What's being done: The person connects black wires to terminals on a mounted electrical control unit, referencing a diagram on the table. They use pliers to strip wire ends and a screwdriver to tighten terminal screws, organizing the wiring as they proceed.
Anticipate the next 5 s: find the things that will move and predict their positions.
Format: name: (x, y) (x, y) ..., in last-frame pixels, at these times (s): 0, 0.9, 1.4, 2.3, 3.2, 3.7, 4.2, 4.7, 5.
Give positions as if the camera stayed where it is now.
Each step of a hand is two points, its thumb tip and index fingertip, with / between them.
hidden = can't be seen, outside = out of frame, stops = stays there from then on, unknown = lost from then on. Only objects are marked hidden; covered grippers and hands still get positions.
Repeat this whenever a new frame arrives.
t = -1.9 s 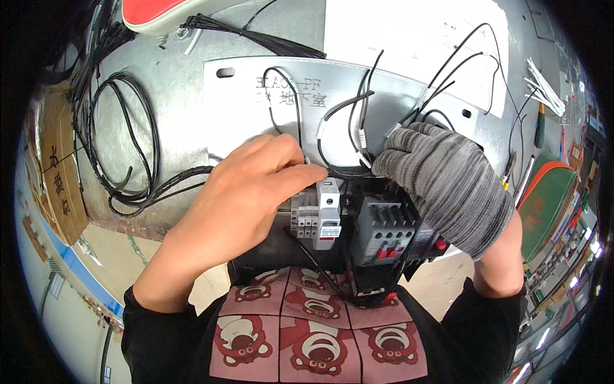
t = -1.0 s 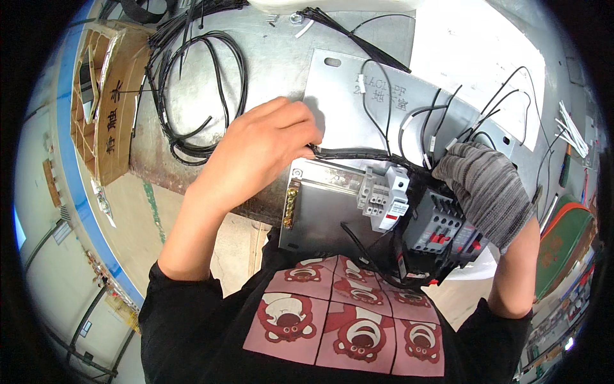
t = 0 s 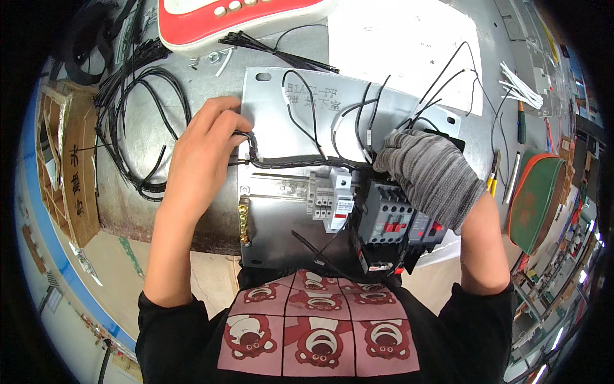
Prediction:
yellow-handled cutting pliers: (494, 175) (494, 175) (494, 175) (496, 171) (284, 296) (275, 296) (260, 269) (256, 264) (260, 257)
black wrapped wire harness: (252, 147) (258, 151) (239, 158) (239, 158) (238, 158) (230, 199) (241, 173) (243, 166) (243, 168)
black cable tie: (237, 162) (237, 162) hidden hidden (227, 145) (229, 140) (230, 134) stops
left hand: (236, 138)/(239, 127) (235, 148)/(243, 124) (234, 212)/(223, 189) (237, 161)/(235, 145) (249, 152)/(245, 143) (238, 168)/(240, 151) (249, 153)/(254, 140) (244, 139)/(256, 135) (243, 143)/(255, 137)
right hand: (396, 165)/(383, 161) (415, 171)/(409, 160) (482, 201)/(490, 194) (485, 161)/(492, 161) (311, 250)/(284, 262) (312, 250)/(289, 256) (286, 243)/(266, 232) (287, 237)/(259, 230) (283, 229)/(261, 216)

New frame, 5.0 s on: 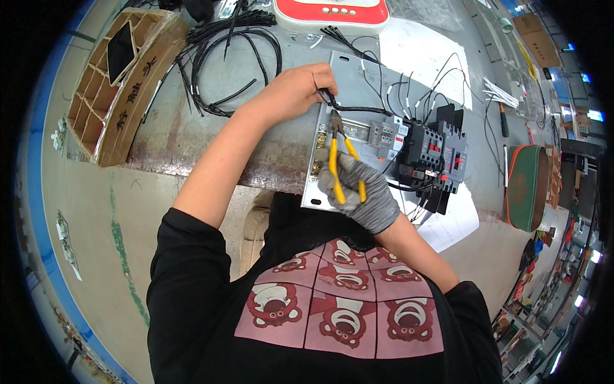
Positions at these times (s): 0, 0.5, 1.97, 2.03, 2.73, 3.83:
yellow-handled cutting pliers: (342, 154) (341, 150) (342, 152) (342, 152) (334, 127) (334, 134)
black wrapped wire harness: (331, 98) (330, 98) (340, 82) (339, 83) (338, 85) (343, 91)
black cable tie: (316, 84) (310, 87) (340, 66) (338, 68) (335, 59) (349, 63)
left hand: (319, 96)/(332, 91) (320, 106)/(338, 89) (333, 80)/(330, 72) (331, 82)/(329, 74) (333, 79)/(330, 76) (340, 83)/(334, 79)
right hand: (347, 157)/(324, 153) (341, 154)/(325, 156) (359, 153)/(328, 151) (358, 153)/(327, 151) (341, 129)/(315, 128) (335, 112)/(317, 125)

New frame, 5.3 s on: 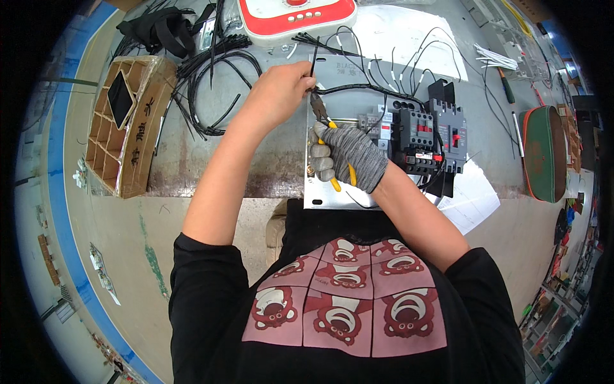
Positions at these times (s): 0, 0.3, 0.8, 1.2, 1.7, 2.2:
yellow-handled cutting pliers: (327, 134) (367, 159) (493, 137) (502, 144) (493, 154) hidden
black wrapped wire harness: (319, 91) (307, 84) (307, 84) (307, 84) (307, 84) (299, 85)
black cable tie: (314, 61) (273, 73) hidden hidden hidden hidden
left hand: (308, 77)/(302, 81) (276, 78)/(276, 88) (225, 185)/(219, 183) (318, 112)/(314, 99) (226, 180)/(222, 173) (338, 104)/(355, 97)
right hand: (313, 125)/(315, 137) (353, 175)/(353, 179) (485, 141)/(492, 135) (493, 147)/(499, 141) (495, 123)/(499, 113) (416, 108)/(411, 106)

